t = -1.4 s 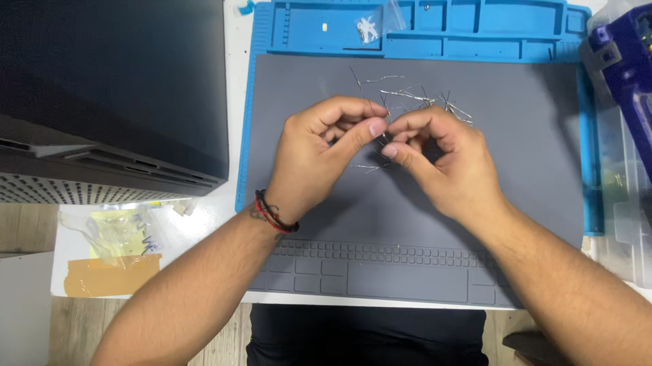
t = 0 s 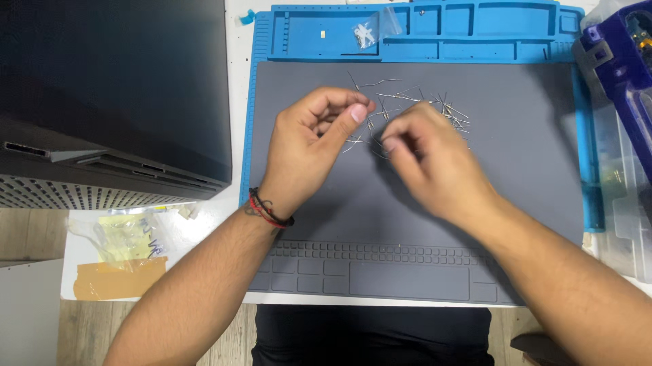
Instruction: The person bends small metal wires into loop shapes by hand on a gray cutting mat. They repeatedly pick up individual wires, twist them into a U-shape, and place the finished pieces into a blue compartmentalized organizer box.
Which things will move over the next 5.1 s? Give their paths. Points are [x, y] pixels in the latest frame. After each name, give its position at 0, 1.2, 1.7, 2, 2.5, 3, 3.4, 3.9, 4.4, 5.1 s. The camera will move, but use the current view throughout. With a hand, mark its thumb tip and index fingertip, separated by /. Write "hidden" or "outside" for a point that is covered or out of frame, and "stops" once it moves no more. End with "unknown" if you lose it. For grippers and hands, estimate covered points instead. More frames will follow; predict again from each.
small bunch of thin metal wires: [371, 110] [378, 129] [388, 128] [387, 132] [396, 137] [387, 123] [543, 103] [419, 129] [398, 131] hidden
left hand: [364, 105]/[367, 95] [367, 118]/[373, 115] [369, 124]/[373, 121] [373, 128]/[377, 129] [387, 138]/[392, 132] [383, 130]/[388, 125] [553, 115]/[554, 109] [412, 139]/[412, 128] [387, 140]/[401, 136] [384, 144]/[387, 137]
right hand: [388, 141]/[387, 139] [384, 137]/[389, 124] [398, 129]/[399, 133] [392, 139]/[395, 126] [385, 142]/[404, 129] [373, 164]/[397, 116] [496, 144]/[571, 85] [429, 118]/[425, 120] [401, 130]/[399, 107] outside

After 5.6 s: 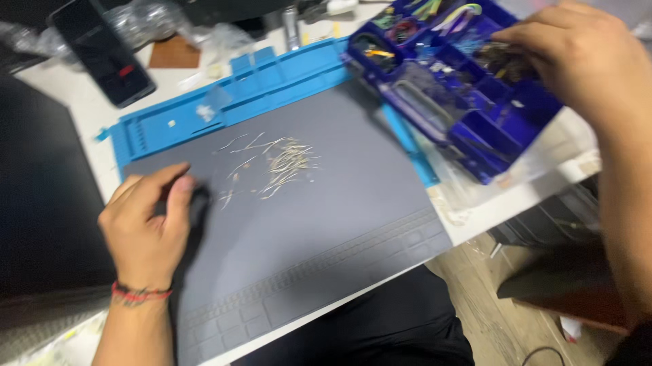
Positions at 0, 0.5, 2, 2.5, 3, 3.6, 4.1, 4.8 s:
left hand: [185, 176]/[186, 171] [204, 193]/[193, 185] [209, 188]/[210, 188] [211, 185]/[214, 184] [203, 183]/[209, 182] [210, 184]/[212, 187] [208, 185]/[213, 186] [209, 178]/[210, 178]

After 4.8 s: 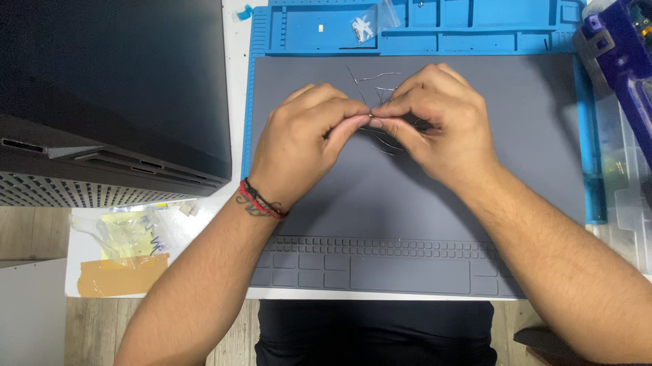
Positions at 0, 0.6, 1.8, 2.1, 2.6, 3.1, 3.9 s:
small bunch of thin metal wires: [370, 116] [364, 123] [316, 85] [313, 74] [370, 101] [374, 114] [382, 120]
left hand: [364, 116]/[365, 116] [358, 126]/[362, 131] [309, 94]/[312, 88] [308, 85]/[310, 77] [365, 109]/[366, 102] [372, 122]/[375, 117] [380, 131]/[385, 133]
right hand: [367, 118]/[376, 114] [368, 110]/[372, 116] [362, 122]/[369, 123] [348, 129]/[355, 132] [379, 96]/[374, 102] [377, 112]/[381, 96] [387, 106]/[384, 108]

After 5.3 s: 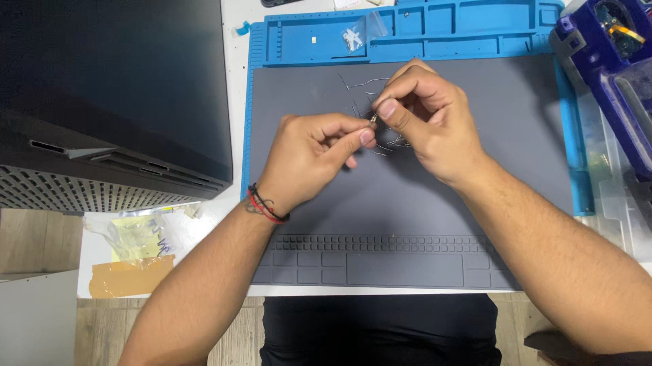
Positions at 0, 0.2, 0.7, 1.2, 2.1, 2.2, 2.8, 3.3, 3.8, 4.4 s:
small bunch of thin metal wires: [374, 119] [370, 114] [422, 110] outside hidden hidden hidden hidden hidden hidden
tangled pile of metal wires: [426, 123] [426, 123] [426, 123] [426, 123] [426, 123] [426, 123] [404, 122] [388, 113] [392, 143] [392, 143]
left hand: [370, 135]/[373, 137] [361, 129]/[370, 134] [366, 135]/[375, 127] [364, 143]/[369, 139] [337, 139]/[355, 93] [340, 141]/[358, 96] [365, 146]/[368, 131] [378, 143]/[372, 114] [362, 120]/[360, 94] [377, 123]/[381, 113]
right hand: [381, 104]/[380, 108] [377, 102]/[375, 105] [448, 103]/[445, 95] outside [417, 154]/[424, 101] [417, 159]/[426, 95] [412, 135]/[417, 131] [393, 127]/[391, 117] [393, 119]/[391, 88] [384, 119]/[390, 84]

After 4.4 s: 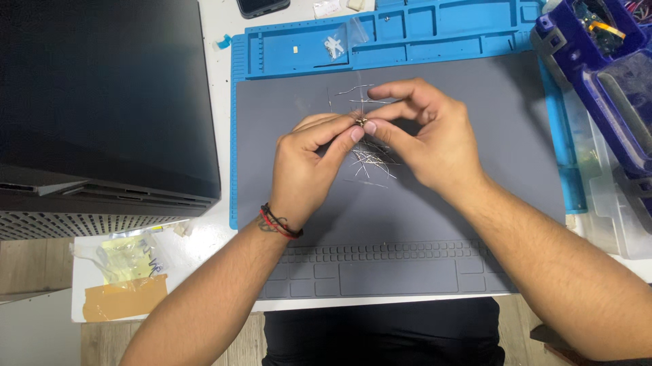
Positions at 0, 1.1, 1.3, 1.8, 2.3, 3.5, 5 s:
small bunch of thin metal wires: [362, 122] [369, 131] [368, 135] [368, 133] [369, 134] [373, 144] [368, 138]
left hand: [361, 131]/[365, 120] [363, 136]/[374, 137] [363, 140]/[370, 146] [361, 144]/[374, 149] [355, 141]/[366, 138] [362, 147]/[367, 123] [361, 148]/[370, 135]
right hand: [368, 126]/[372, 91] [371, 134]/[360, 88] [374, 144]/[363, 103] [376, 131]/[374, 125] [378, 126]/[372, 107] [371, 152]/[362, 115] [376, 132]/[380, 134]

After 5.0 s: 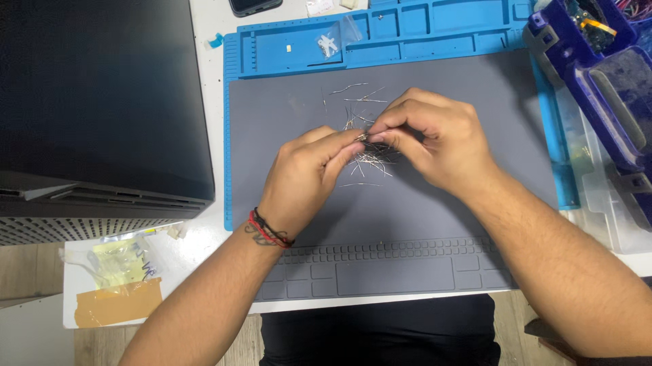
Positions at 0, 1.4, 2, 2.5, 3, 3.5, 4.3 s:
small bunch of thin metal wires: [364, 137] [448, 80] outside hidden hidden hidden hidden
thin metal wire: hidden [375, 152] [370, 149] [365, 154] [361, 154] [369, 153] hidden
left hand: [357, 148]/[365, 134] [362, 153]/[370, 153] [358, 150]/[366, 146] [359, 151]/[354, 148] [365, 161]/[358, 147] [367, 161]/[365, 156] [353, 151]/[341, 130]
right hand: [371, 131]/[375, 133] [448, 74]/[448, 73] outside outside [372, 166]/[362, 146] [374, 150]/[372, 148] outside

